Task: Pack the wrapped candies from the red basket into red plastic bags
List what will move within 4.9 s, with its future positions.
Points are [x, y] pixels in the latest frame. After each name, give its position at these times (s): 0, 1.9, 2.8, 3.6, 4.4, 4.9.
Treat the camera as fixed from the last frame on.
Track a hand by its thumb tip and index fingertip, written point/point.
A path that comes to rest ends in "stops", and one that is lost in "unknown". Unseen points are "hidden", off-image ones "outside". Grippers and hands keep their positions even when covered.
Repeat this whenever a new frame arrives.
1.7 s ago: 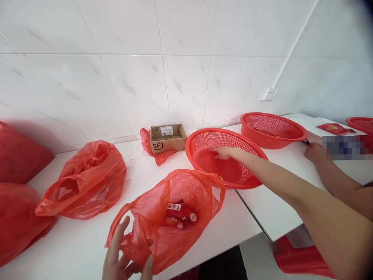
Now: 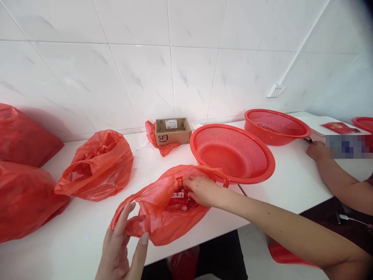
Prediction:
red plastic bag: [168, 205] [166, 230] [168, 199] [166, 198] [169, 214] [179, 218]
left hand: [146, 226]/[129, 202] [133, 152]/[147, 152] [158, 183]/[169, 179] [133, 204]/[150, 198] [167, 190]/[167, 185] [165, 195]/[163, 193]
right hand: [190, 197]/[183, 189] [156, 159]/[123, 156] [167, 164]/[153, 162] [183, 151]/[184, 160] [182, 184]/[179, 177] [174, 195]/[168, 185]

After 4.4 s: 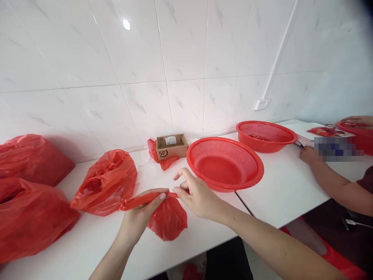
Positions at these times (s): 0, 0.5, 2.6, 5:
red plastic bag: [167, 215] [176, 221] hidden hidden
right hand: [177, 188]/[175, 183] [172, 200]/[166, 191] [153, 234]/[153, 235] [153, 232]/[153, 237]

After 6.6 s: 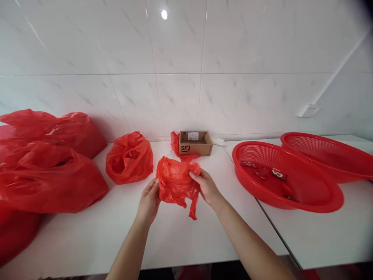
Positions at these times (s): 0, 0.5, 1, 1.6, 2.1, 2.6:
red plastic bag: [177, 181] [200, 177] [195, 185] [190, 197] [193, 204] [208, 206]
left hand: [160, 180]/[160, 182] [159, 189]/[152, 185] [158, 197]/[164, 185] [172, 211]/[173, 204] [163, 200]/[161, 199] [181, 200]/[179, 199]
right hand: [193, 170]/[189, 169] [225, 160]/[222, 161] [224, 171]/[225, 165] [194, 199]/[192, 201] [210, 211]/[198, 204] [200, 242]/[187, 206]

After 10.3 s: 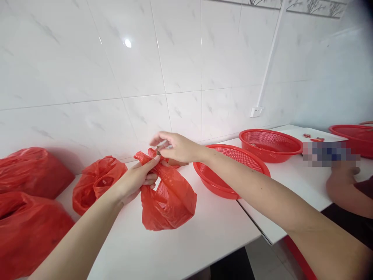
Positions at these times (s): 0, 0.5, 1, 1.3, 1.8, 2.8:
red plastic bag: [167, 196] [161, 196] [170, 201] [171, 188] [179, 213] [171, 214]
left hand: [162, 156]/[156, 174] [163, 181]/[161, 181] [153, 180]/[160, 174] [144, 198]/[150, 207] [168, 178]/[163, 195] [160, 190]/[162, 185]
right hand: [158, 157]/[149, 151] [165, 161]/[158, 160] [177, 160]/[181, 169] [180, 162]/[185, 168] [161, 171]/[161, 175] [165, 188]/[164, 182]

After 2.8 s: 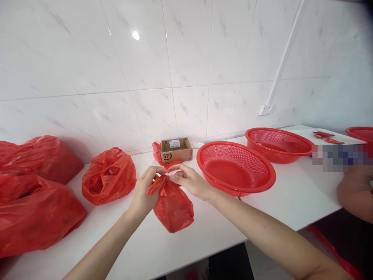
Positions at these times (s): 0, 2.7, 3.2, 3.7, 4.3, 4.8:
red plastic bag: hidden hidden hidden hidden [174, 222] [200, 196]
left hand: [163, 181]/[166, 177] [137, 187]/[135, 183] unknown
right hand: [169, 179]/[168, 174] [174, 226]/[169, 229] [175, 227]/[169, 229] [174, 228]/[169, 231] [170, 205]/[167, 198] [206, 175]/[205, 173]

